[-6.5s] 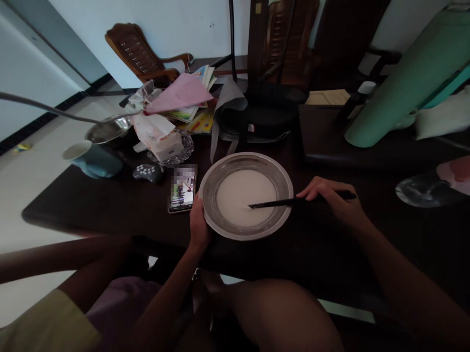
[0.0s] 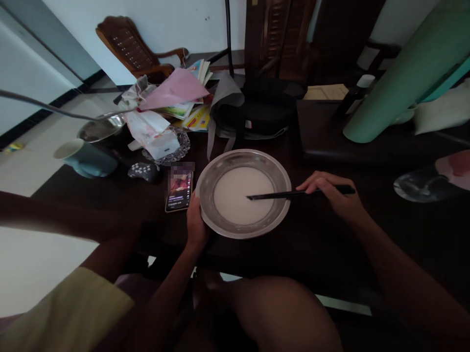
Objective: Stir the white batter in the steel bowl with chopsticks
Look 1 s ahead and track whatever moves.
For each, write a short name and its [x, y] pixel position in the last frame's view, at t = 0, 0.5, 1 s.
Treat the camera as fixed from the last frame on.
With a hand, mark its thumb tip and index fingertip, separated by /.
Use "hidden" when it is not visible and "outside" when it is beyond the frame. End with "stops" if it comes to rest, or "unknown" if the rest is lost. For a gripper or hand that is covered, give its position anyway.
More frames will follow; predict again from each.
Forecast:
black chopsticks: [301, 194] [285, 198] [302, 195]
right hand: [308, 180]/[301, 196] [300, 193]/[295, 201] [309, 182]/[303, 198]

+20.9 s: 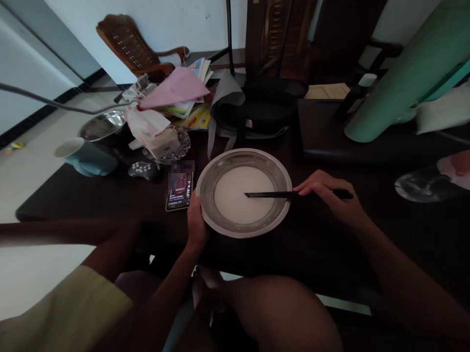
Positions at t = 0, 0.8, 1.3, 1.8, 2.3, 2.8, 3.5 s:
black chopsticks: [298, 195] [291, 193] [269, 174] [260, 170] [268, 162] [276, 156] [264, 173]
right hand: [306, 188]/[294, 197] [296, 174]/[293, 199] [260, 145]/[267, 174] [260, 149]/[269, 164] [266, 137]/[274, 154] [271, 130]/[279, 152] [260, 156]/[267, 169]

